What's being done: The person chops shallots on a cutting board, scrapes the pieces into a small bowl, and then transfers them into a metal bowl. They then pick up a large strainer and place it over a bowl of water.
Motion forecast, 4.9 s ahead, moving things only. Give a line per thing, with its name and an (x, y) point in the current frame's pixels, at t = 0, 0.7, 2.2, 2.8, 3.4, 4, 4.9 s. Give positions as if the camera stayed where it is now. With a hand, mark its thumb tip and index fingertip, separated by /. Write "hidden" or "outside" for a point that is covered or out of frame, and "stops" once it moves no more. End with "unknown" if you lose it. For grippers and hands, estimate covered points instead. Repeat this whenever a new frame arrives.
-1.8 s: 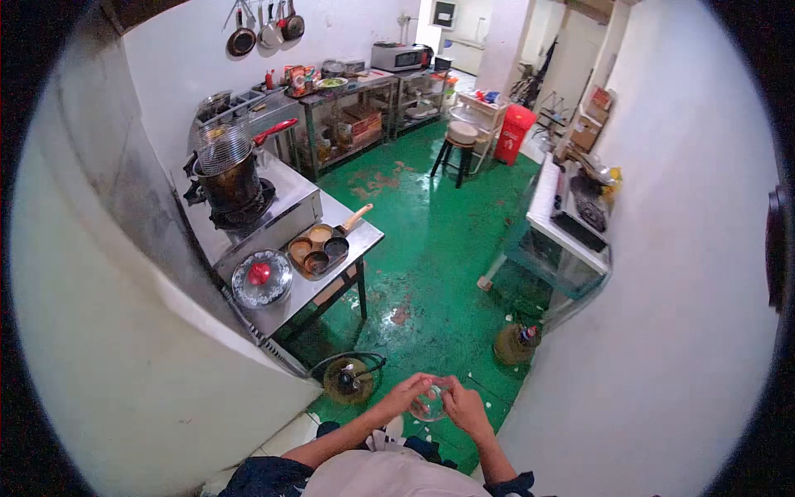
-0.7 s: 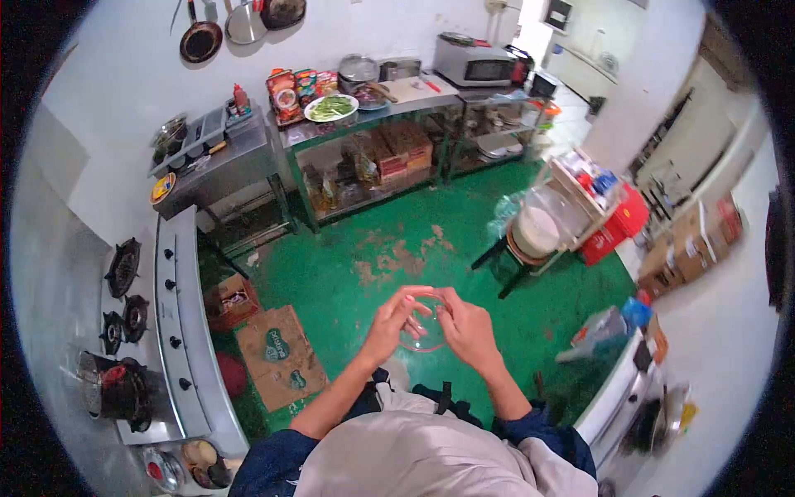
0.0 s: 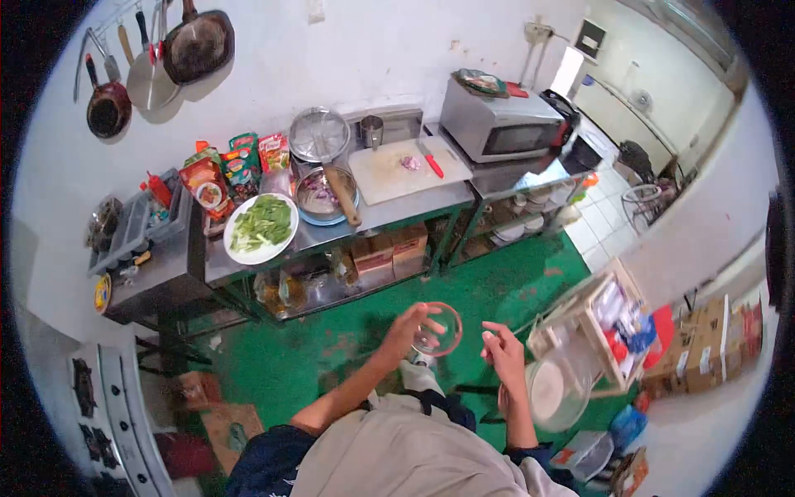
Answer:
small clear glass bowl: (436, 329) (402, 183) (414, 194) (403, 185) (404, 203) (411, 165) (410, 139)
red-handled kitchen knife: (430, 159) (427, 151) (442, 146) (439, 143) (438, 149) (451, 149) (458, 140)
left hand: (419, 304)/(435, 310) (393, 171)/(395, 178) (405, 183)/(401, 188) (393, 173)/(390, 178) (395, 189)/(393, 198) (400, 150)/(401, 157) (400, 132)/(396, 136)
right hand: (483, 335)/(482, 326) (433, 163)/(440, 157) (452, 157)/(457, 154) (451, 153)/(452, 149) (456, 159)/(454, 153) (463, 160)/(465, 155) (458, 148)/(461, 148)

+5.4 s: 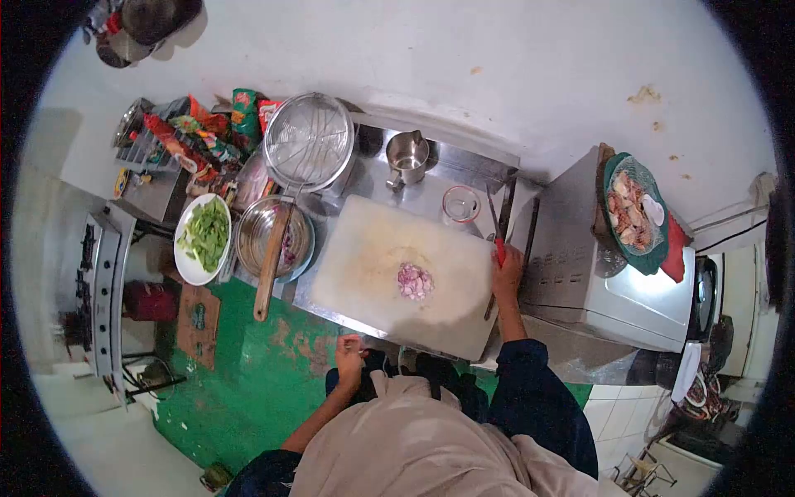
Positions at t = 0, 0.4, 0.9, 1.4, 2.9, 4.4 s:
small clear glass bowl: (461, 204) (461, 204) (461, 204) (461, 204) (461, 297) (463, 301)
red-handled kitchen knife: (497, 230) (492, 262) (519, 271) (491, 187) (478, 265) (441, 388)
white plastic cutting board: (405, 276) (395, 290) (392, 305) (383, 315) (378, 335) (392, 346)
left hand: (357, 338)/(356, 337) (403, 356)/(406, 354) (390, 366)/(391, 358) (383, 374)/(376, 359) (372, 398)/(363, 382) (383, 402)/(371, 386)
right hand: (492, 253)/(504, 245) (489, 287)/(501, 278) (498, 295)/(507, 292) (475, 209)/(482, 215) (476, 295)/(479, 293) (462, 408)/(461, 388)

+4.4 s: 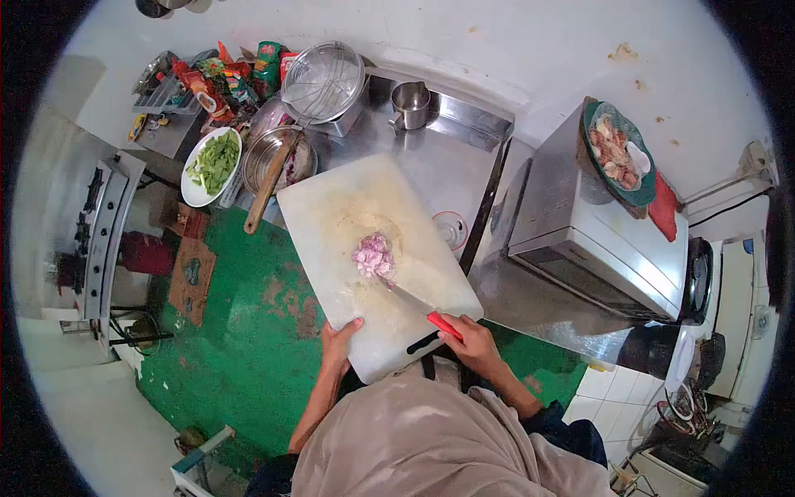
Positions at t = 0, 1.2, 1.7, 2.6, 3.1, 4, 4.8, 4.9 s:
red-handled kitchen knife: (422, 309) (422, 301) (437, 292) (442, 289) (457, 273) (435, 284) (463, 270) (466, 269)
right hand: (443, 334)/(444, 313) (445, 328)/(446, 309) (457, 320)/(458, 303) (464, 321)/(463, 300) (477, 307)/(479, 287) (458, 319)/(458, 294) (479, 306)/(483, 283) (479, 305)/(485, 282)

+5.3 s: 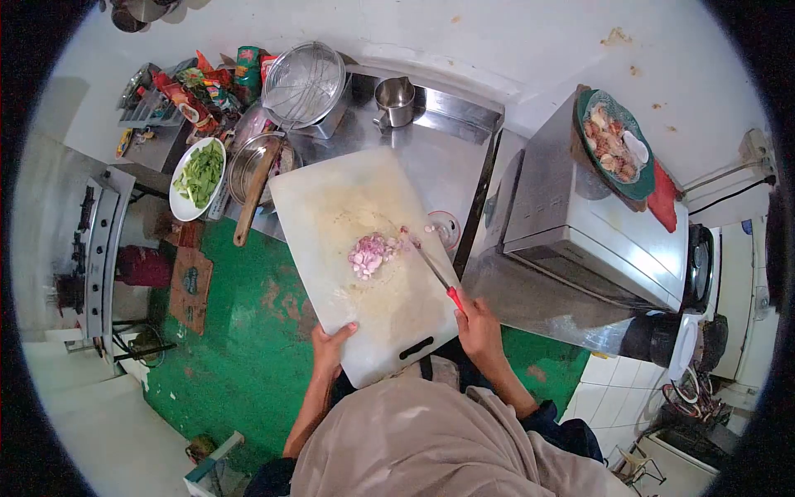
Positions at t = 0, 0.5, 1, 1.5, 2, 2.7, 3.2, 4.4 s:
red-handled kitchen knife: (442, 278) (462, 272) (433, 264) (446, 274) (442, 267) (431, 289) (444, 279) (435, 275)
right hand: (458, 313)/(460, 290) (473, 305)/(478, 282) (448, 304)/(451, 280) (459, 307)/(460, 285) (456, 302)/(459, 276) (459, 320)/(454, 296) (463, 319)/(465, 292) (450, 317)/(454, 290)

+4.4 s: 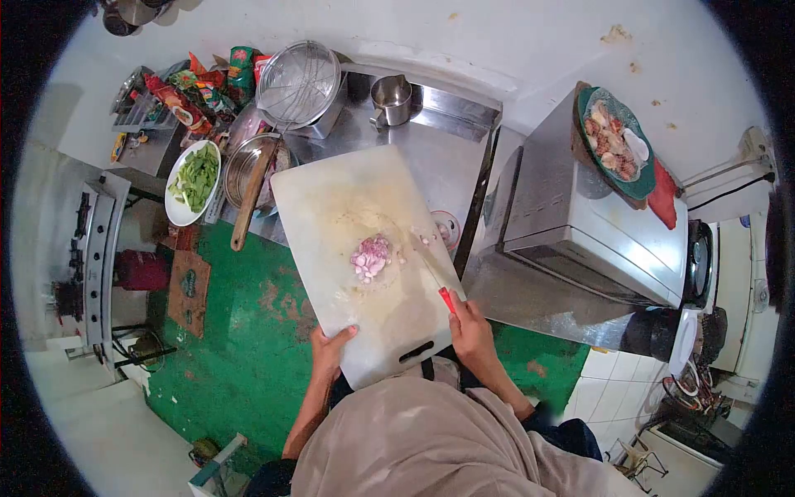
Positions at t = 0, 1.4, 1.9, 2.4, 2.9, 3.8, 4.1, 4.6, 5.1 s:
red-handled kitchen knife: (436, 276) (453, 263) (451, 264) (448, 268) (439, 283) (445, 266) (448, 276) (421, 285) (429, 268)
right hand: (452, 318)/(455, 291) (465, 304)/(471, 277) (463, 300)/(467, 275) (465, 308)/(466, 281) (460, 320)/(459, 294) (463, 310)/(467, 282) (469, 316)/(471, 289) (446, 325)/(444, 298) (455, 310)/(453, 282)

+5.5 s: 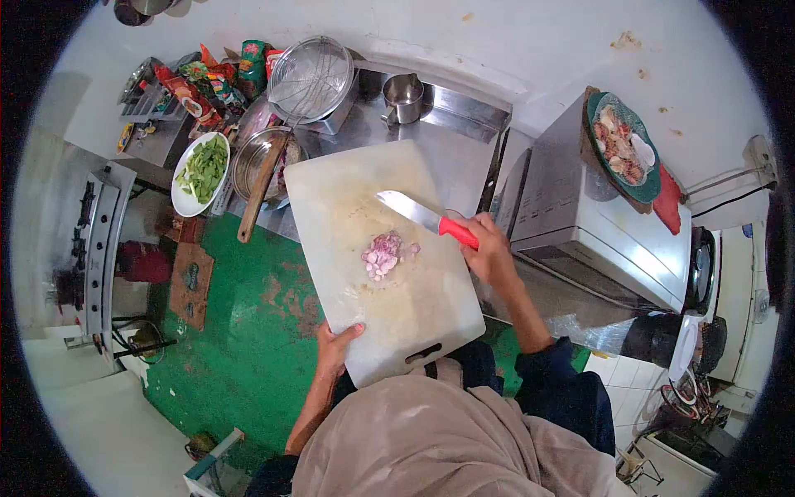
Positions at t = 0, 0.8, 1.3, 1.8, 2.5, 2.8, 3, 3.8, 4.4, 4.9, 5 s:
red-handled kitchen knife: (430, 220) (436, 220) (454, 236) (461, 254) (450, 289) (438, 296) (433, 302) (439, 293) (441, 291) (438, 286) (430, 281)
right hand: (463, 246)/(460, 221) (471, 242)/(464, 218) (484, 263)/(483, 239) (494, 277)/(487, 254) (461, 333)/(466, 307) (458, 333)/(457, 314) (453, 332)/(444, 316) (456, 318)/(447, 305) (457, 316)/(448, 303) (452, 310)/(446, 298) (445, 303)/(438, 291)

